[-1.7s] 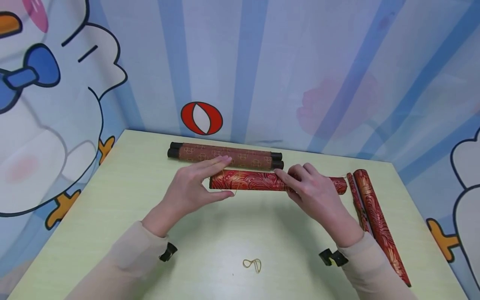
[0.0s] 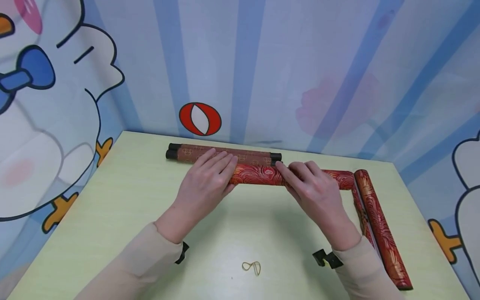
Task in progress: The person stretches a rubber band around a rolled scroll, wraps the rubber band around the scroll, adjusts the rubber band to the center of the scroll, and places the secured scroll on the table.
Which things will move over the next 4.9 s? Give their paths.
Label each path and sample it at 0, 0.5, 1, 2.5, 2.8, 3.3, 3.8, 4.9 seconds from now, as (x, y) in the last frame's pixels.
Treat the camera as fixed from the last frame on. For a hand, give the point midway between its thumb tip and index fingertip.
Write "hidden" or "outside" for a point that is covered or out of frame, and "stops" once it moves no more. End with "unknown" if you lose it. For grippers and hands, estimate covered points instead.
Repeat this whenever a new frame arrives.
red and gold rolled scroll: (277, 176) (276, 175) (273, 171) (267, 169) (260, 166) (256, 165) (256, 167) (257, 163)
left hand: (236, 171) (236, 167) (232, 163) (232, 158) (224, 156) (218, 155) (216, 158) (221, 159)
right hand: (276, 171) (277, 170) (275, 166) (269, 168) (270, 171) (279, 169) (277, 167) (280, 162)

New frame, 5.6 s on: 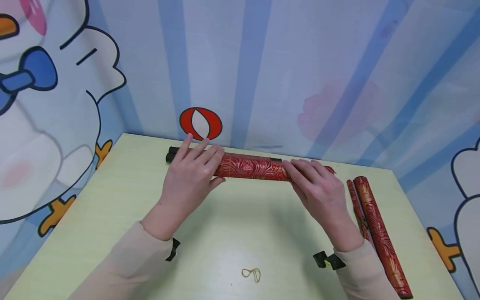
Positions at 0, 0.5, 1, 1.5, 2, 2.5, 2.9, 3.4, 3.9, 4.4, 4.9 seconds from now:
red and gold rolled scroll: (257, 167) (254, 168) (255, 171) (251, 171) (251, 173) (250, 170) (248, 171) (249, 172) (243, 170) stops
left hand: (226, 164) (232, 166) (228, 165) (237, 167) (232, 168) (232, 166) (238, 167) (234, 168) (237, 168) (239, 168) (235, 166)
right hand: (281, 169) (277, 169) (279, 170) (276, 172) (275, 172) (276, 172) (274, 171) (274, 172) (269, 172) stops

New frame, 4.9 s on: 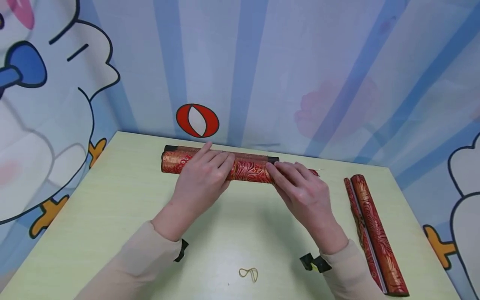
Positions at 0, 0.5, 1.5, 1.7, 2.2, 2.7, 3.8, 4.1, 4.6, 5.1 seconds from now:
red and gold rolled scroll: (241, 169) (239, 168) (238, 169) (238, 171) (231, 169) (234, 173) (218, 175) stops
left hand: (232, 165) (235, 166) (238, 169) (234, 168) (240, 170) (234, 172) (206, 195) (207, 195) (213, 198) (220, 200)
right hand: (266, 171) (263, 171) (260, 173) (262, 174) (256, 174) (257, 175) (237, 173) (236, 174) (241, 177) (259, 199)

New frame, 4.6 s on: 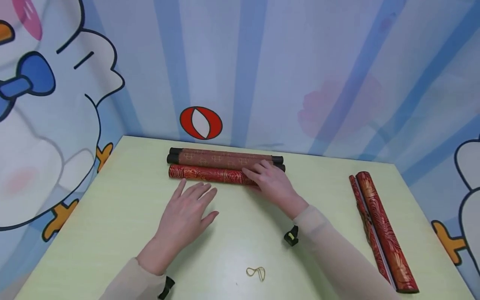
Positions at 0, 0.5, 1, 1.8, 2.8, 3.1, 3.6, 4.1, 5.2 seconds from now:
yellow rubber band: (257, 272) (257, 272) (257, 272) (255, 278) (271, 212) (269, 210) (268, 211) (267, 207) (261, 208)
left hand: (218, 198) (225, 200) (233, 202) (244, 206) (264, 209) (267, 205) (265, 206) (263, 204) (254, 195)
right hand: (246, 177) (264, 199) (264, 240) (259, 267) (269, 210) stops

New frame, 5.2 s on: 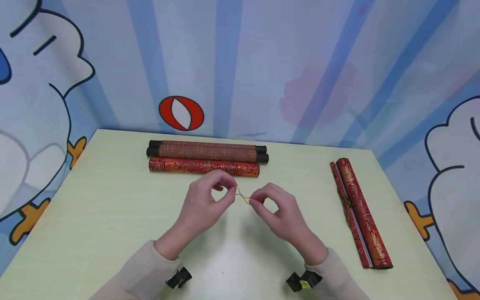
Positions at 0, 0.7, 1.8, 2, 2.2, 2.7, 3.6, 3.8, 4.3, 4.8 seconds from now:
yellow rubber band: (243, 197) (244, 198) (235, 182) (231, 181) (231, 182) (232, 181) (233, 185) (234, 186) (235, 188) (235, 190)
left hand: (236, 185) (233, 193) (238, 177) (235, 174) (235, 175) (236, 177) (238, 182) (238, 183) (240, 186) (240, 187)
right hand: (249, 197) (249, 194) (252, 196) (257, 195) (268, 191) (311, 185) (344, 194) stops

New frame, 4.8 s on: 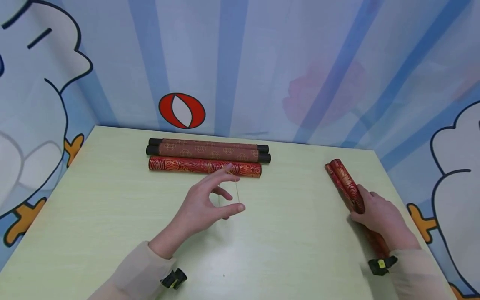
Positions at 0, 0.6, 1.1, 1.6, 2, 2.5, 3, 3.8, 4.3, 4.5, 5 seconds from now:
red and gold rolled scroll: (359, 205) (354, 199) (340, 192) (323, 185) (308, 184) (295, 187) (293, 193) (293, 195) (296, 192) (301, 188) (301, 185)
yellow rubber band: (237, 192) (238, 193) (237, 190) (233, 184) (232, 179) (235, 170) (237, 171) (242, 172) (238, 172) (243, 167) (248, 164)
left hand: (242, 189) (242, 189) (241, 186) (238, 179) (236, 171) (239, 166) (242, 166) (245, 171) (237, 165) (234, 165) (247, 173)
right hand: (346, 196) (338, 191) (323, 180) (309, 179) (300, 181) (291, 186) (288, 188) (285, 190) (285, 187) (288, 184) (286, 179)

